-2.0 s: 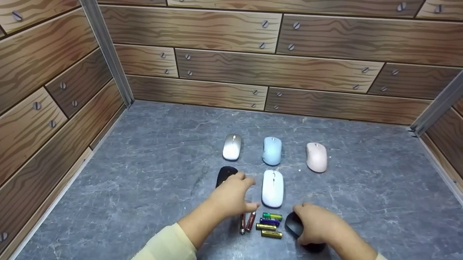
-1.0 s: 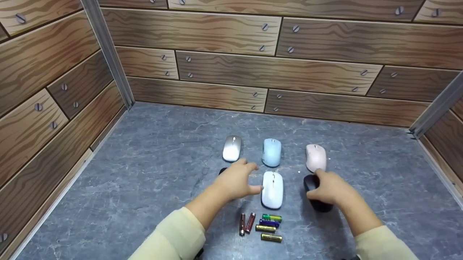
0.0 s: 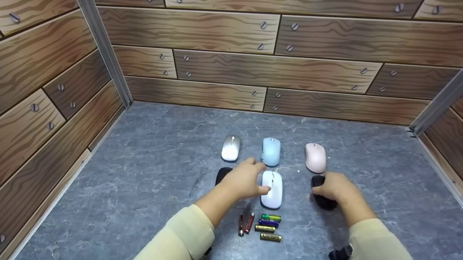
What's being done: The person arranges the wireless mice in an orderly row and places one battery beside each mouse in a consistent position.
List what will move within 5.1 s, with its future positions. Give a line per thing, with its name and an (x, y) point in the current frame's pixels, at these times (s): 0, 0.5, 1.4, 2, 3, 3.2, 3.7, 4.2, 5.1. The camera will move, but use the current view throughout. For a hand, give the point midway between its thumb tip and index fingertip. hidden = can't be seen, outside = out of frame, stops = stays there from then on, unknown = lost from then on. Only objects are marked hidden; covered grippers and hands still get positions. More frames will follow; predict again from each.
green battery: (271, 217) (271, 217) (271, 217) (271, 217) (270, 217) (271, 217) (285, 220) (290, 223) (290, 224)
left hand: (273, 180) (272, 182) (265, 180) (255, 182) (252, 192) (252, 192) (253, 193) (254, 194) (256, 195)
right hand: (321, 189) (322, 190) (322, 185) (300, 184) (281, 217) (282, 217) (296, 221) (294, 225) (294, 225)

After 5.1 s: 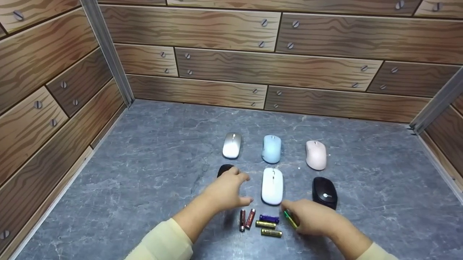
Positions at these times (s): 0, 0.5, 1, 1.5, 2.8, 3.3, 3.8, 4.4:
green battery: (291, 220) (297, 197) (313, 161) (326, 149) (328, 159) stops
left hand: (257, 191) (260, 182) (270, 159) (280, 149) (281, 155) (274, 156) (263, 167) (263, 181)
right hand: (295, 220) (301, 200) (316, 167) (329, 154) (331, 160) (332, 157) (322, 157) (295, 180)

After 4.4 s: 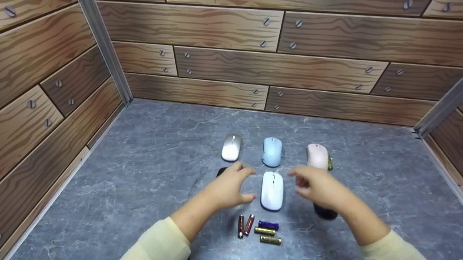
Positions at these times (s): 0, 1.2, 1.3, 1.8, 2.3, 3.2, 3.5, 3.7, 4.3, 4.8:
blue battery: (268, 225) (269, 226) (271, 226) (282, 227) (284, 228) (287, 201) (286, 181) (285, 169) (285, 149) (282, 156)
left hand: (262, 186) (260, 201) (260, 201) (261, 202) (261, 203) (258, 191) (256, 179) (254, 170) (250, 158) (256, 160)
right hand: (296, 186) (274, 228) (276, 228) (284, 229) (289, 231) (291, 204) (290, 186) (289, 173) (290, 154) (287, 160)

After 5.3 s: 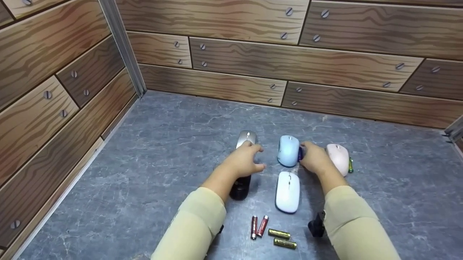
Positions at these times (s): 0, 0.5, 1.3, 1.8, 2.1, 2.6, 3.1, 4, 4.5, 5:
red battery: (263, 226) (263, 226) (263, 226) (263, 226) (263, 226) (262, 227) (262, 224) (269, 208) (273, 177) (265, 155)
left hand: (270, 161) (268, 159) (266, 174) (269, 195) (269, 204) (269, 208) (269, 209) (265, 205) (257, 192) (248, 169)
right hand: (306, 155) (308, 153) (297, 171) (282, 199) (275, 212) (271, 227) (270, 227) (276, 214) (277, 183) (270, 160)

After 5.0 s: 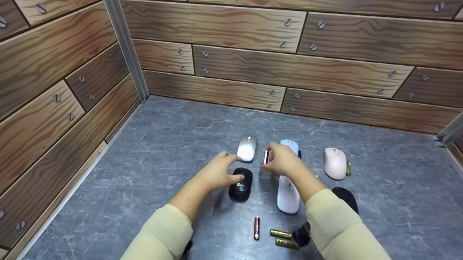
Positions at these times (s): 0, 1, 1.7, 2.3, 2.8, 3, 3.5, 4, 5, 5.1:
red battery: (266, 157) (257, 155) stops
left hand: (249, 171) (241, 163) (241, 162) (245, 162) (248, 162) (249, 167) (255, 189) (257, 203) (256, 207) (257, 207)
right hand: (271, 163) (266, 162) (264, 158) (262, 162) (262, 166) (263, 173) (266, 198) (263, 221) (265, 230) (265, 229)

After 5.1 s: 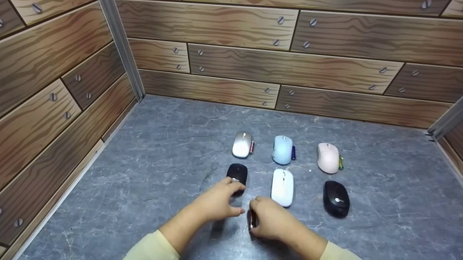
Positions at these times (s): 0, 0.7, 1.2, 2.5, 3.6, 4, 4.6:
red battery: (252, 220) (256, 201) (253, 182) (249, 181) stops
left hand: (251, 201) (248, 194) (241, 181) (239, 173) (251, 185) (253, 192) (253, 193)
right hand: (260, 222) (262, 207) (258, 187) (255, 182) (276, 204) (279, 222) (277, 218)

